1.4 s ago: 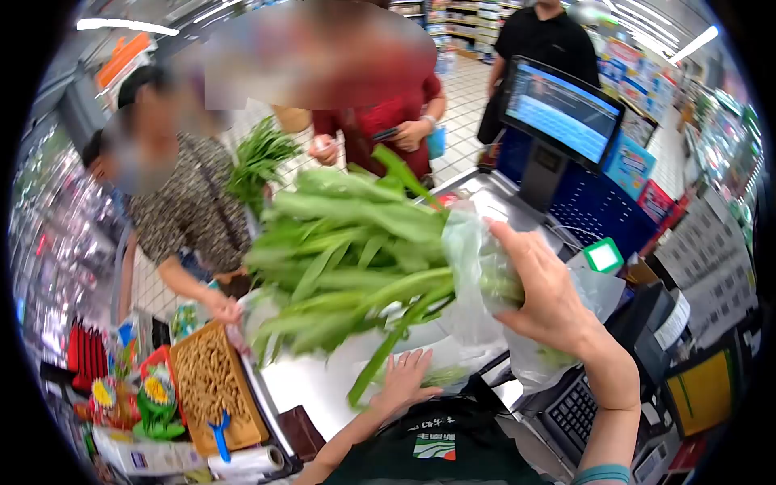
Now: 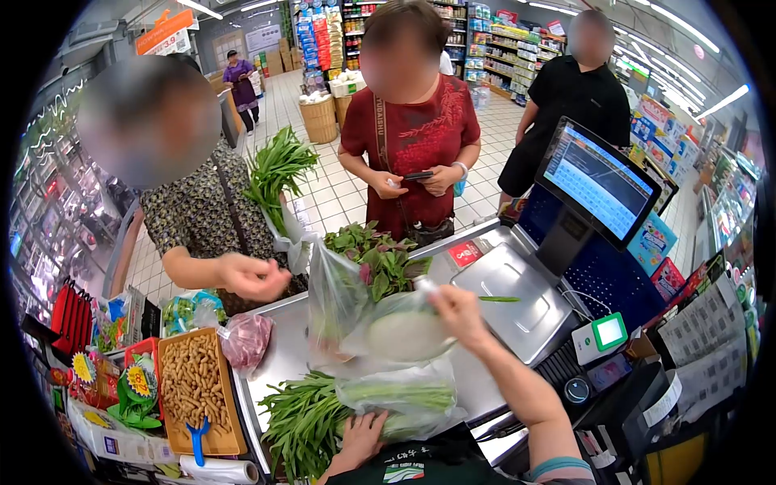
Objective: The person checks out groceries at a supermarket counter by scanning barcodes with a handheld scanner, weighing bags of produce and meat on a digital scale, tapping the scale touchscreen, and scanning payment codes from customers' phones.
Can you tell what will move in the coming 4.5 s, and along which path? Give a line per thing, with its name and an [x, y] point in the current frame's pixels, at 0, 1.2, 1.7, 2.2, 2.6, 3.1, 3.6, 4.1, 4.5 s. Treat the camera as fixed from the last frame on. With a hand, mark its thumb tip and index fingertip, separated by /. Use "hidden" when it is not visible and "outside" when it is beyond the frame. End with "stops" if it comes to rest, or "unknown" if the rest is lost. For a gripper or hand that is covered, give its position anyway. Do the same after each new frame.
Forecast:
bagged round white winter melon slice: [405, 335] [522, 300] [522, 300] [522, 300] [515, 296] [421, 356] [390, 388] stops

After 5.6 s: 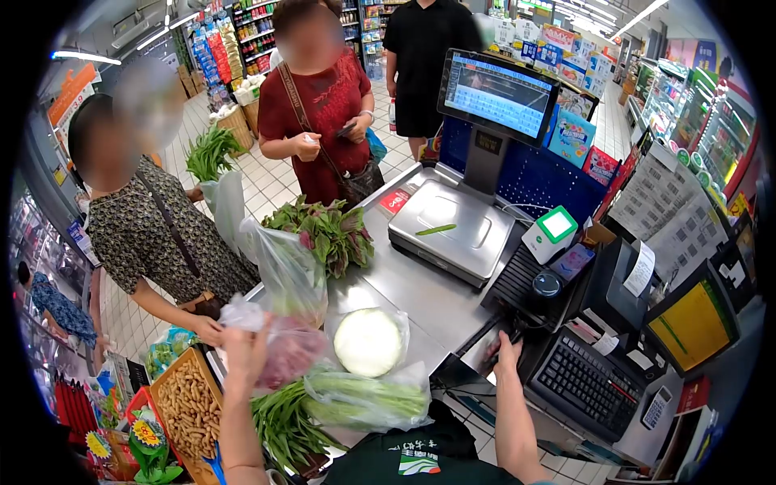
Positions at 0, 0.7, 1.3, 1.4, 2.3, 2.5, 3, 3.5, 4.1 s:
bag of red meat: [289, 352] [436, 311] [435, 310] [434, 310] [431, 313] [432, 312] [429, 319] [449, 254] [462, 224]
black handheld barcode scanner: [504, 332] [443, 360] [431, 369] [432, 371] [424, 358] [423, 354] [506, 358] [510, 340] [527, 334]
left hand: [268, 319]/[267, 321] [398, 302]/[416, 303] [402, 307]/[414, 306] [401, 308]/[415, 306] [398, 312]/[416, 307] [398, 312]/[416, 306] [411, 293]/[425, 298] [474, 203]/[464, 221] [449, 197]/[443, 185]
right hand: [501, 332]/[508, 333] [436, 370]/[439, 363] [427, 381]/[431, 373] [428, 386]/[432, 378] [426, 378]/[431, 370] [423, 375]/[429, 368] [496, 355]/[497, 357] [494, 345]/[508, 339] [507, 356]/[531, 342]

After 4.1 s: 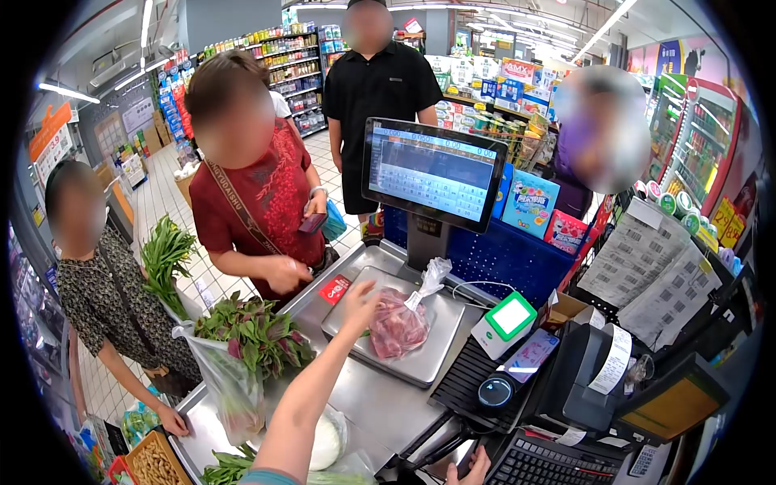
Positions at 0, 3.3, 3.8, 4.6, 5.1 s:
bag of red meat: [398, 325] hidden hidden [372, 314] [350, 318]
black handheld barcode scanner: [462, 455] [457, 439] stops

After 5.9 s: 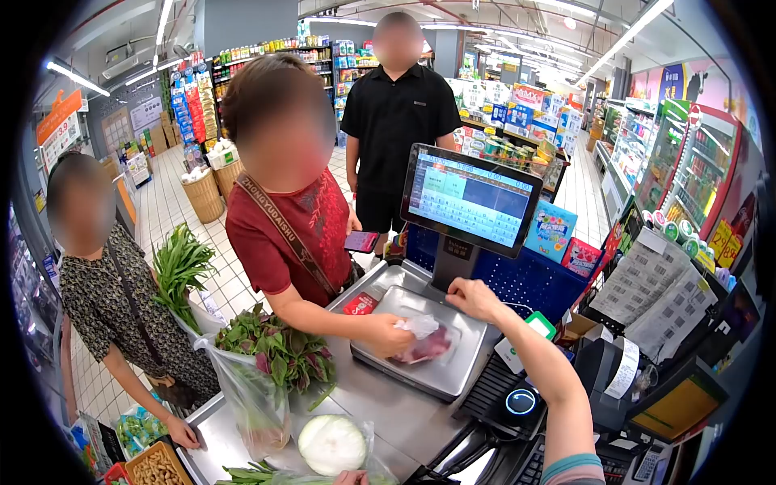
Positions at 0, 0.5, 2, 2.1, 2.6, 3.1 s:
bag of red meat: [424, 342] [424, 342] [405, 437] [410, 435] [426, 349] [417, 337]
left hand: [362, 478]/[360, 475] [365, 479]/[363, 473] [371, 417]/[377, 414] [374, 406]/[379, 403] [388, 323]/[395, 321] [391, 309]/[396, 309]
right hand: [449, 297]/[452, 292] [422, 391]/[416, 379] [405, 469]/[401, 450] [415, 470]/[411, 452] [433, 456]/[431, 439] [431, 423]/[429, 412]

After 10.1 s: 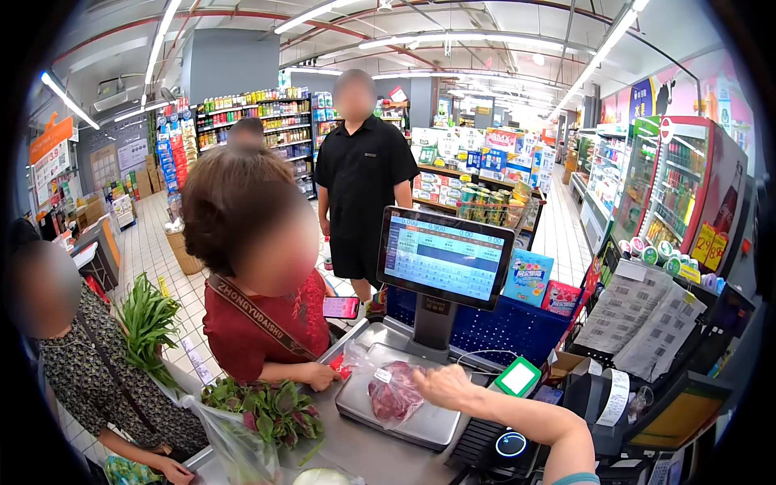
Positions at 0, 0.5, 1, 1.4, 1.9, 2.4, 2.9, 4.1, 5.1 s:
bag of red meat: [396, 392] [396, 392] [396, 392] [395, 396] [398, 435] outside stops

